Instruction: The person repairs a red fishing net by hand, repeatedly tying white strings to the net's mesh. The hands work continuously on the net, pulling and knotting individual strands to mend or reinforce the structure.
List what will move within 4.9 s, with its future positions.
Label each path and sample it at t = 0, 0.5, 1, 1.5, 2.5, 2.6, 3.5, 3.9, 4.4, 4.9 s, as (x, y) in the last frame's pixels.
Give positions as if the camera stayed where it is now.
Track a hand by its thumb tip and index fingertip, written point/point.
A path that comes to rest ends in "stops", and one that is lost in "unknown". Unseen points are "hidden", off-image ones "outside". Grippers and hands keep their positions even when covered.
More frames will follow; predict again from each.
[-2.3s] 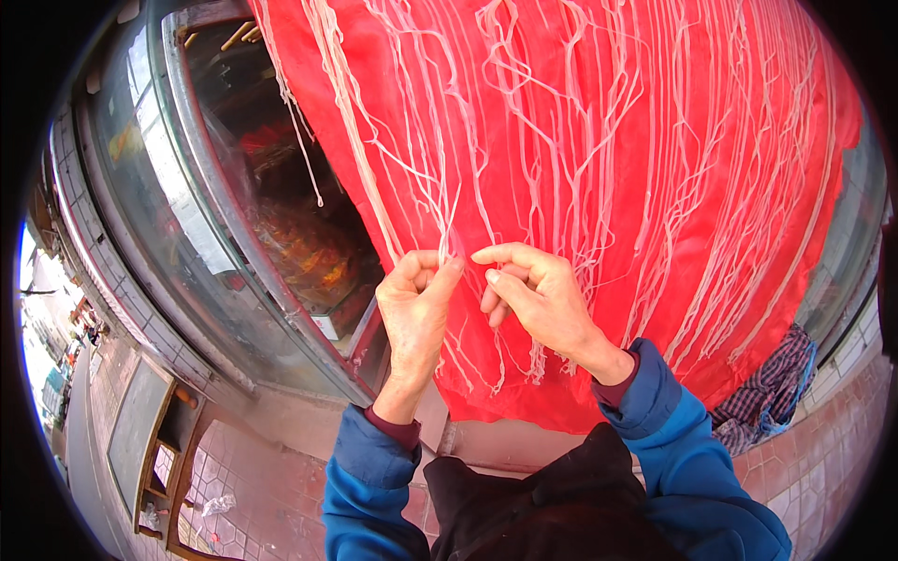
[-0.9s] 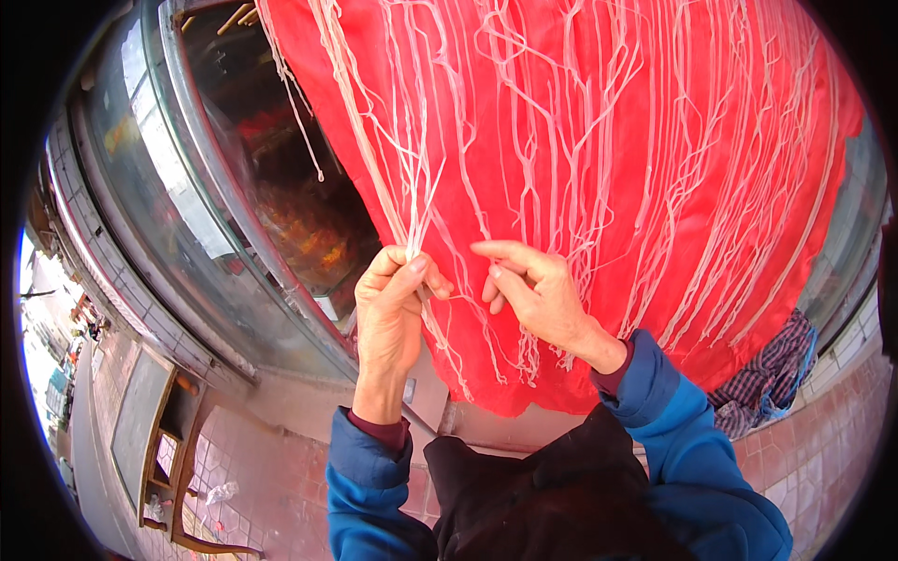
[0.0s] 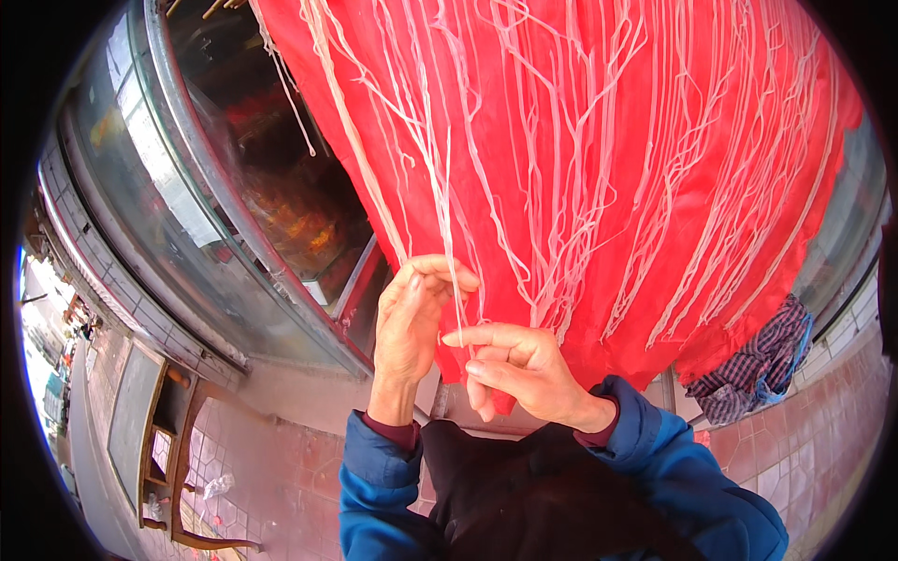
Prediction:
bunch of white strands: (448, 238) (449, 269) (433, 271) (413, 276) (406, 224) (413, 231) (377, 228) (365, 232) (472, 231) (482, 175)
left hand: (415, 276)/(451, 267) (472, 340)/(471, 312) (447, 311)/(452, 304) (405, 318)/(427, 310) (370, 341)/(382, 294) (393, 353)/(405, 305) (353, 367)/(340, 280) (349, 382)/(332, 285) (506, 411)/(508, 336) (475, 241)/(430, 195)
right hand: (473, 366)/(447, 338) (463, 358)/(429, 324) (497, 268)/(473, 268) (503, 318)/(483, 310) (517, 399)/(505, 377) (516, 410)/(501, 383) (525, 410)/(513, 377) (535, 412)/(509, 378) (521, 259)/(487, 256) (508, 195)/(480, 202)

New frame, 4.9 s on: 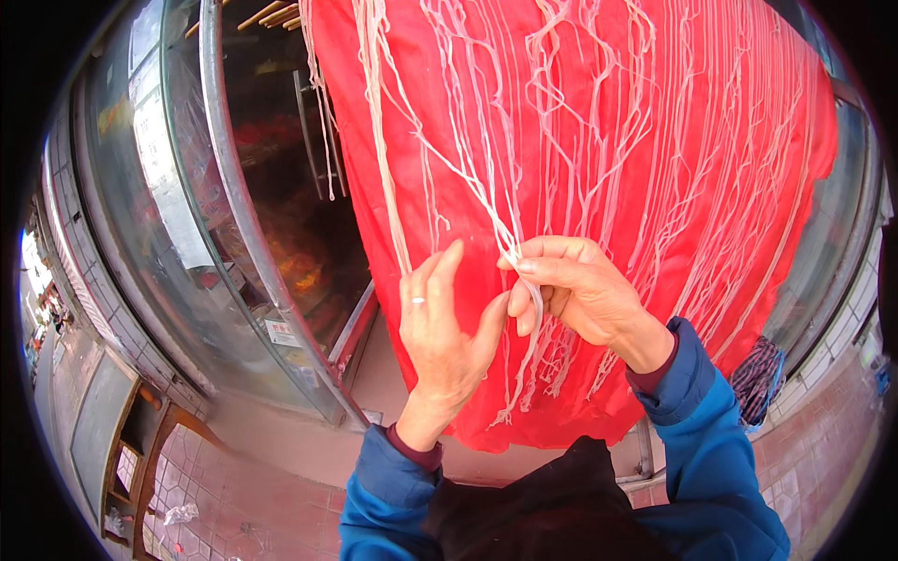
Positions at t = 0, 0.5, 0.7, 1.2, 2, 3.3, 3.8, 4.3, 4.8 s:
bunch of white strands: (508, 238) (556, 225) (576, 187) (528, 228) (483, 265) (483, 227) (479, 217) (478, 195) (433, 190)
left hand: (489, 297)/(456, 252) (494, 262)/(484, 265) (490, 256)/(481, 262) (497, 274)/(485, 266) (363, 194)/(367, 190) (406, 200)/(422, 181) (455, 191)/(452, 191) (467, 169)/(463, 174) (416, 185)/(423, 187)
right hand: (529, 258)/(503, 262) (593, 252)/(556, 251) (627, 218)/(582, 208) (568, 267)/(516, 258) (497, 315)/(467, 307) (507, 234)/(488, 229) (518, 242)/(503, 243) (544, 248)/(528, 250) (530, 235)/(511, 231)

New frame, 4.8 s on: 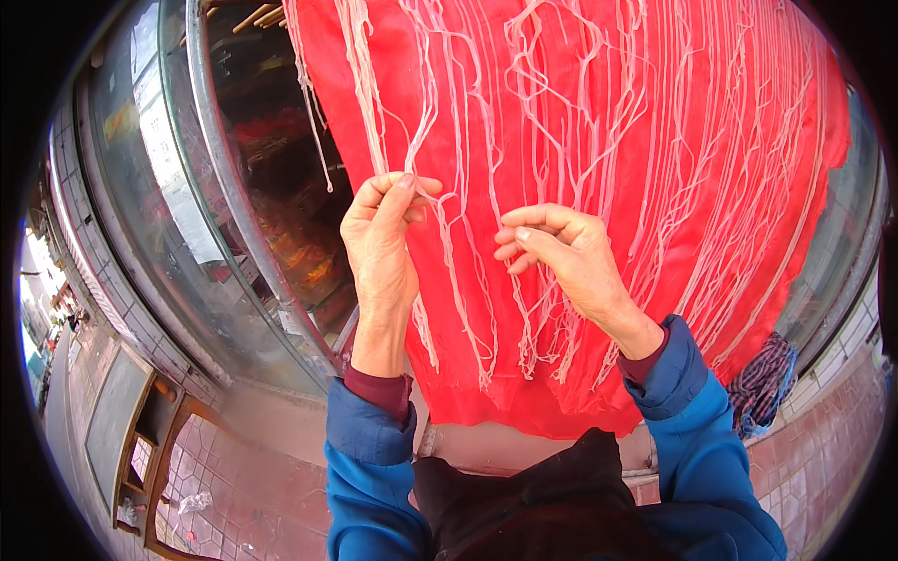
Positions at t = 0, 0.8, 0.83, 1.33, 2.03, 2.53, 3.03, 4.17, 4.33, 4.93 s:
bunch of white strands: (421, 182) (425, 240) (423, 241) (453, 249) (435, 263) (405, 246) (425, 244) (447, 253) (446, 257) (429, 232)
left hand: (403, 178)/(411, 179) (372, 194)/(379, 187) (370, 194)/(377, 187) (419, 212)/(423, 190) (408, 220)/(412, 203) (385, 222)/(390, 205) (418, 244)/(411, 206) (438, 247)/(415, 212) (435, 248)/(415, 217) (421, 253)/(428, 241)
right hand: (522, 225)/(503, 221) (495, 211)/(475, 225) (501, 211)/(481, 226) (510, 272)/(488, 281) (578, 345)/(569, 356) (616, 355)/(596, 357) (488, 276)/(468, 272) (466, 262)/(461, 258) (462, 263)/(458, 263) (452, 268)/(449, 259)

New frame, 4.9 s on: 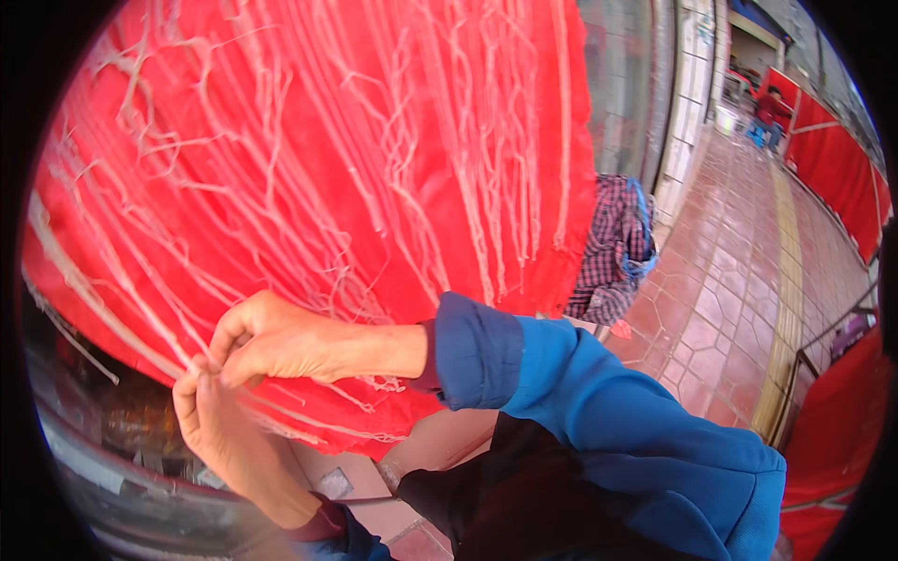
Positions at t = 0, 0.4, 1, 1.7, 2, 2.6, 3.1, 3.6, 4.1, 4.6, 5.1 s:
bunch of white strands: (189, 362) (190, 368) (212, 368) (212, 371) (212, 373) (218, 368) (222, 367) (241, 314) (254, 321) (272, 352) (306, 345)
left hand: (200, 383)/(197, 368) (190, 376)/(191, 354) (210, 382)/(210, 375) (202, 386)/(205, 380) (208, 381)/(212, 377) (209, 384)/(214, 379) (194, 400)/(206, 392) (201, 423)/(182, 404) (217, 430)/(202, 414) (313, 426)/(307, 427) (296, 459)/(299, 458)
right hand: (226, 380)/(220, 372) (218, 381)/(225, 376) (224, 362)/(232, 368) (220, 367)/(225, 372) (221, 377)/(228, 381) (224, 354)/(230, 367) (239, 341)/(240, 356) (266, 297)/(266, 316) (272, 352)/(275, 358) (310, 410)/(309, 412) (342, 372)/(345, 385)

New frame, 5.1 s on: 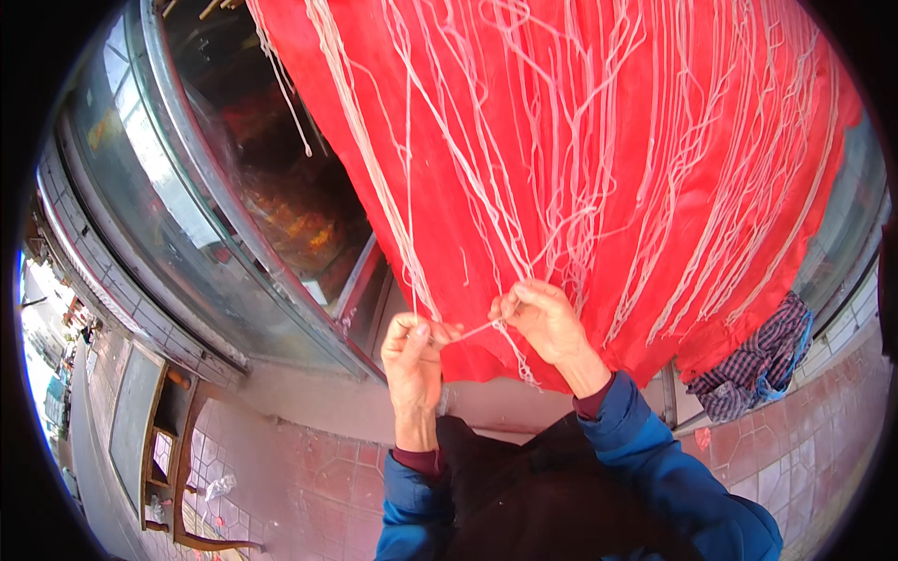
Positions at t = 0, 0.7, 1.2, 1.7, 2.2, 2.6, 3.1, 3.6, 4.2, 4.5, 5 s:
bunch of white strands: (508, 245) (524, 261) (478, 290) (521, 276) (461, 260) (464, 238) (433, 196) (433, 200) (433, 208) (434, 220) (427, 243)
left hand: (422, 326)/(425, 327) (382, 331)/(385, 321) (458, 357)/(459, 354) (381, 362)/(385, 359) (446, 361)/(443, 350) (414, 305)/(410, 288) (414, 154)/(439, 160) (408, 160)/(423, 157) (378, 161)/(395, 161) (354, 164)/(374, 163) (432, 256)/(436, 246)
right hand: (518, 287)/(513, 299) (541, 292)/(532, 298) (490, 364)/(484, 363) (555, 334)/(547, 334) (498, 395)/(489, 396) (484, 407)/(475, 407) (465, 445)/(466, 440) (513, 315)/(502, 297) (477, 157)/(461, 162) (534, 142)/(517, 154) (505, 235)/(485, 237)

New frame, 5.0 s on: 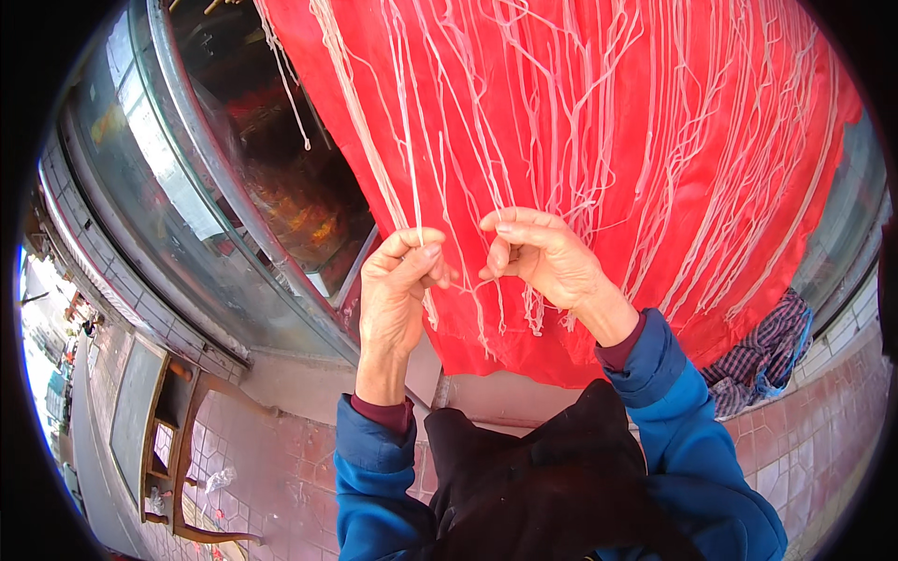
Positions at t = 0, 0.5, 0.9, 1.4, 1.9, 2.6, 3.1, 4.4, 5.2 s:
bunch of white strands: (428, 231) (428, 279) (400, 285) (435, 307) (387, 224) (423, 225) (430, 231) (419, 245) (444, 201)
left hand: (432, 244)/(437, 234) (417, 300)/(422, 298) (408, 315)/(412, 309) (445, 350)/(449, 349) (385, 380)/(395, 380) (444, 428)/(457, 430) (438, 444)/(449, 445) (424, 415)/(431, 415) (398, 227)/(387, 215)
right hand: (504, 225)/(485, 226) (540, 270)/(534, 283) (561, 317)/(544, 326) (539, 343)/(535, 354) (586, 330)/(578, 344) (562, 316)/(557, 307) (467, 182)/(433, 191) (541, 198)/(511, 197) (452, 257)/(448, 242)

